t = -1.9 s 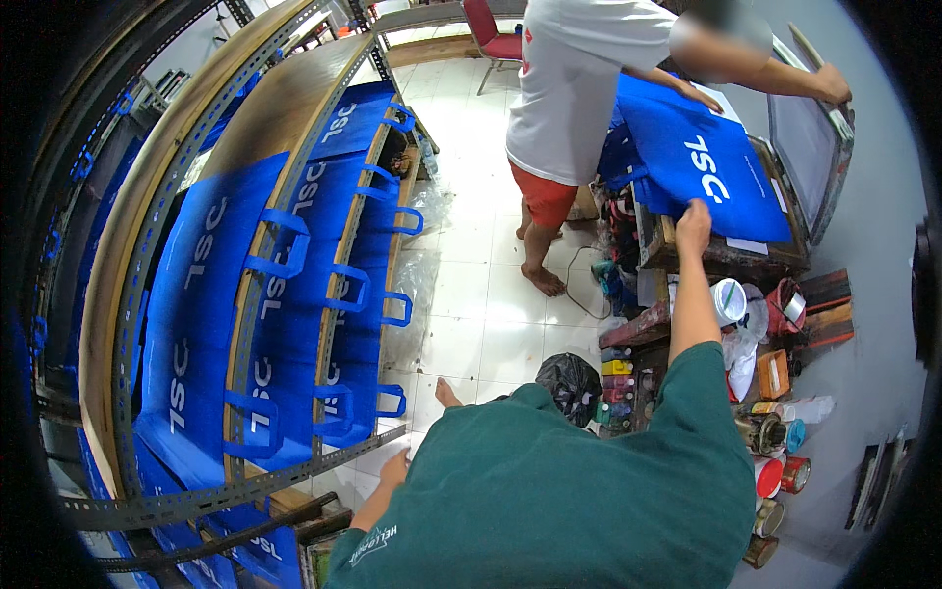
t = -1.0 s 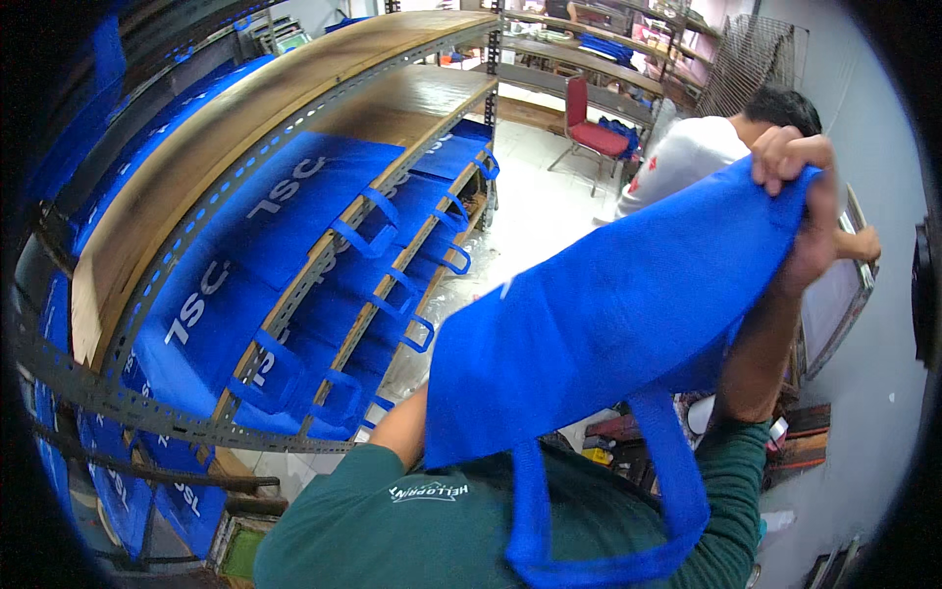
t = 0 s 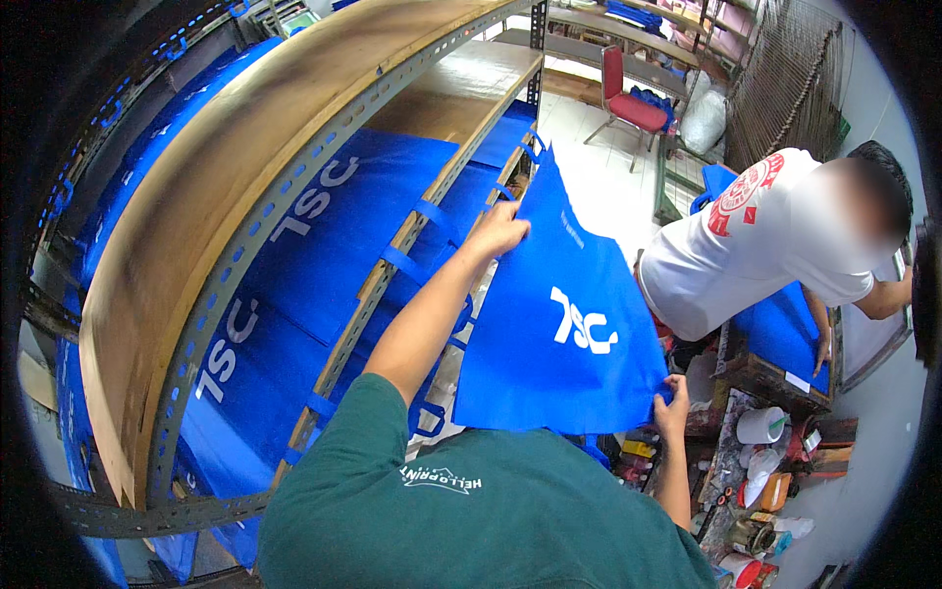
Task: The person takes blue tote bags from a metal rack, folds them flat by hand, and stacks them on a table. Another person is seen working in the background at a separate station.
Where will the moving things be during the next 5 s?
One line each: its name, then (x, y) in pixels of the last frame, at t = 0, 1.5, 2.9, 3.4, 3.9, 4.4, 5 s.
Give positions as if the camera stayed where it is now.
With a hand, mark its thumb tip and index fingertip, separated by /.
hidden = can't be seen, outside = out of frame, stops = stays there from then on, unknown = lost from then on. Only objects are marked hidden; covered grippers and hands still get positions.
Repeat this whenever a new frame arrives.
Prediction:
blue tote bag with white logo: (559, 324) (432, 122) (424, 108) stops
blue tote bag with white logo: (777, 327) (777, 327) (777, 327) (777, 327) (777, 327) (777, 327) (797, 283)
left hand: (522, 227)/(525, 223) (359, 147)/(334, 142) (478, 190)/(460, 159) (445, 413)/(433, 404) (445, 425)/(439, 419) (430, 418)/(424, 411) (476, 407)/(473, 400)
right hand: (661, 394)/(670, 378) (494, 77)/(491, 70) (499, 87)/(503, 75) (563, 379)/(564, 379) (622, 387)/(630, 379) (742, 357)/(763, 346) (809, 327)/(814, 322)

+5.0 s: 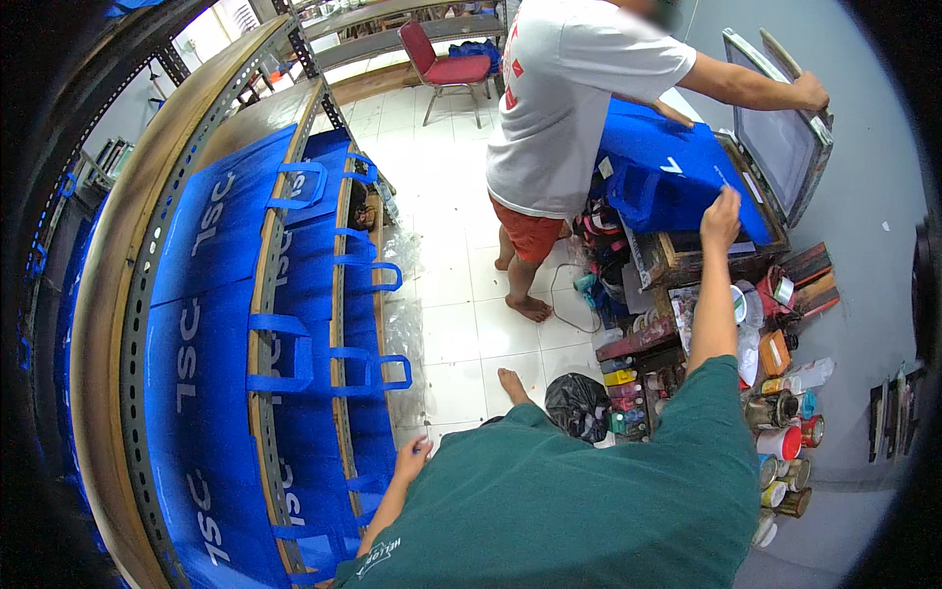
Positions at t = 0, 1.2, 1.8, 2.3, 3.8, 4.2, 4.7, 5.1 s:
blue tote bag with white logo: (677, 169) (436, 354) (458, 365) (454, 327) (283, 115) (270, 135) (277, 118) (272, 129)
left hand: (431, 445)/(427, 438) (356, 266)/(372, 267) (387, 281)/(380, 278) (356, 302)/(351, 284) (214, 186)/(208, 187) (215, 188)/(204, 191) (210, 196)/(195, 200) (210, 203)/(192, 206)
right hand: (720, 198)/(724, 189) (637, 352)/(645, 334) (575, 397)/(569, 392) (585, 352)/(577, 340) (330, 46)/(326, 42) (290, 65)/(289, 59) (283, 51)/(288, 45) (295, 65)/(293, 54)

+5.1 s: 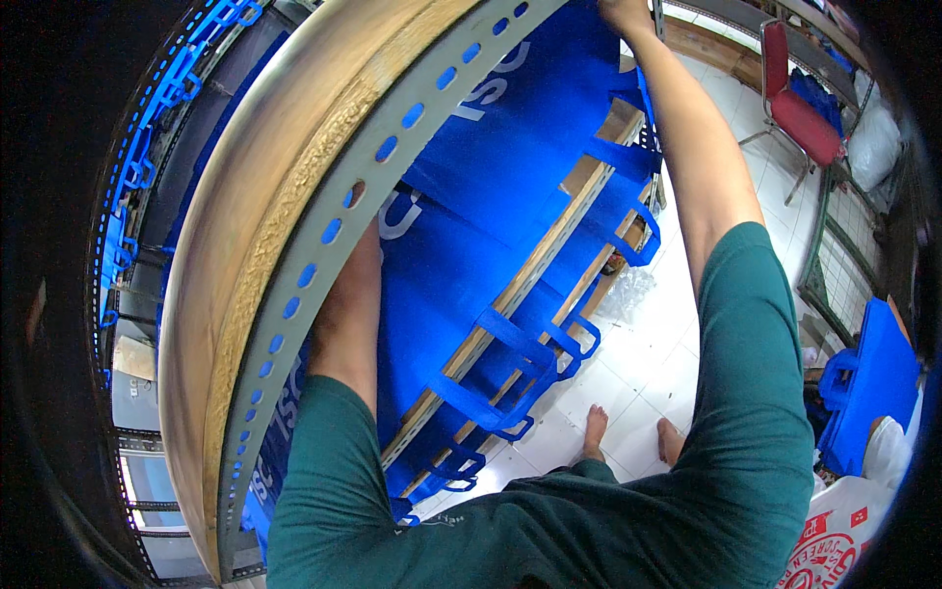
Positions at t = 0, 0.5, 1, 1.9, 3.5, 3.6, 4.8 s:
blue tote bag with white logo: (523, 125) (518, 109) (486, 135) stops
blue tote bag with white logo: hidden hidden hidden hidden outside outside (193, 525)
left hand: (392, 158)/(366, 147) (403, 163)/(373, 146) (451, 268)/(405, 202) (465, 545)/(469, 528) outside outside (172, 518)/(167, 497)
right hand: outside (502, 157)/(509, 110) (518, 171)/(529, 132) outside unknown

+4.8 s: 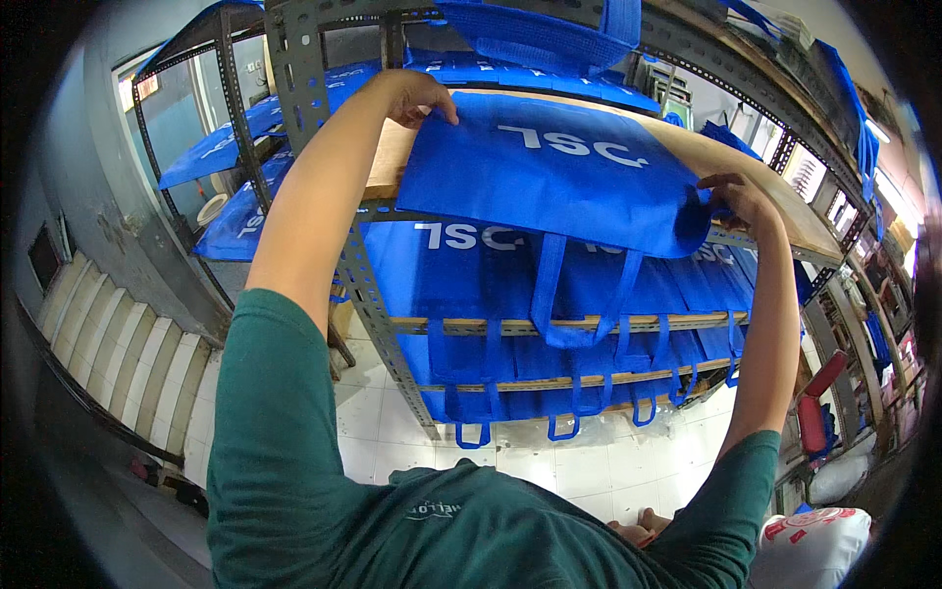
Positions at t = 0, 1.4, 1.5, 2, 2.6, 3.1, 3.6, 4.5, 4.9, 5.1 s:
blue tote bag with white logo: (552, 169) (476, 135) (478, 141) (644, 214) stops
left hand: (452, 120)/(453, 113) (374, 68)/(370, 62) (379, 74)/(374, 66) (431, 182)/(417, 150) (533, 448)/(544, 423) (565, 475)/(579, 462) (473, 458)/(469, 451) (473, 450)/(465, 446) (601, 496)/(581, 514) (653, 521)/(632, 563)
right hand: (717, 194)/(703, 184) (593, 163)/(595, 158) (594, 170)/(597, 166) (584, 167)/(587, 163) (598, 450)/(612, 439) outside outside outside unknown

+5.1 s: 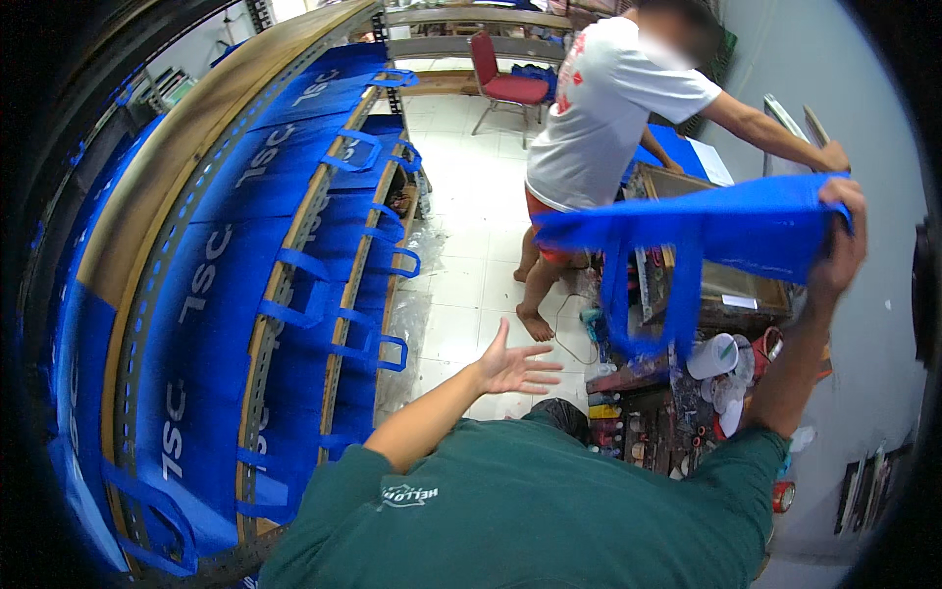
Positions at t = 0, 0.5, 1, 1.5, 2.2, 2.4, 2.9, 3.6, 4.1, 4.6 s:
blue tote bag with white logo: (699, 228) (504, 316) (455, 351) (423, 269) (108, 312) (66, 264) hidden (97, 262) (299, 82) (299, 82)
left hand: (509, 319)/(553, 348) (413, 234)/(433, 244) (410, 262)/(410, 262) (301, 188)/(318, 157) (78, 266)/(75, 257) (62, 262)/(62, 259) unknown
right hand: (836, 209)/(830, 196) (750, 318)/(701, 322) (563, 409)/(558, 381) (607, 314)/(595, 280) (411, 0)/outside (339, 2)/outside (210, 93)/(199, 97) (232, 74)/(232, 82) (239, 68)/(242, 48) (414, 258)/(414, 258)

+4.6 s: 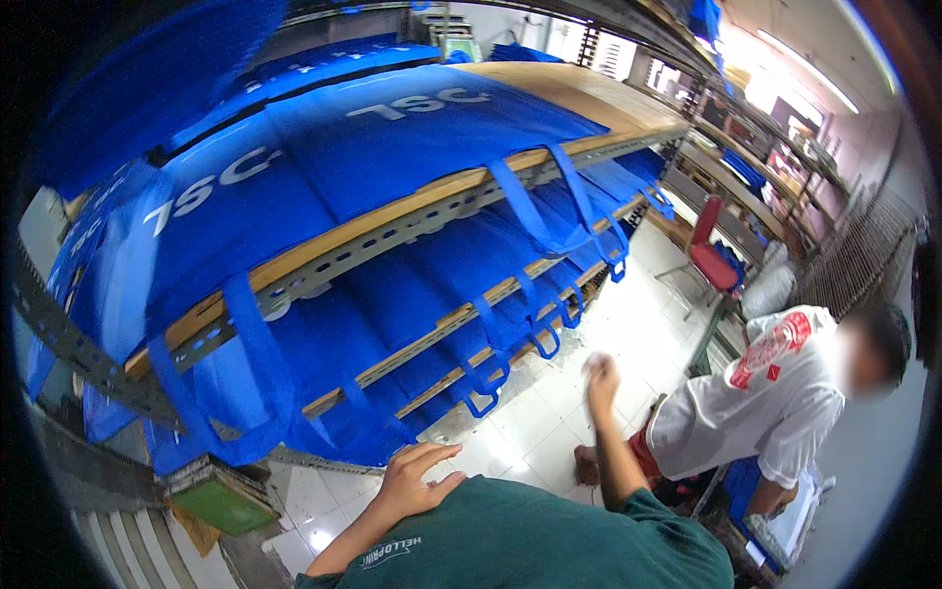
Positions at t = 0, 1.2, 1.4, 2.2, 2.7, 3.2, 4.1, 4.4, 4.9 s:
blue tote bag with white logo: (743, 493) (743, 493) (743, 493) (743, 493) (776, 500) (791, 517) (610, 453) (649, 458) (663, 348)
left hand: (462, 476)/(458, 451) (411, 482)/(403, 472) (454, 493)/(448, 482) (423, 490)/(417, 478) (464, 481)/(460, 473) (637, 482)/(629, 517) (648, 314)/(652, 321) (706, 272)/(707, 266) (698, 162)/(704, 131)
right hand: (595, 361)/(593, 360) (604, 533)/(610, 528) (677, 523)/(681, 522) (725, 517)/(736, 514) (778, 517)/(786, 514) unknown

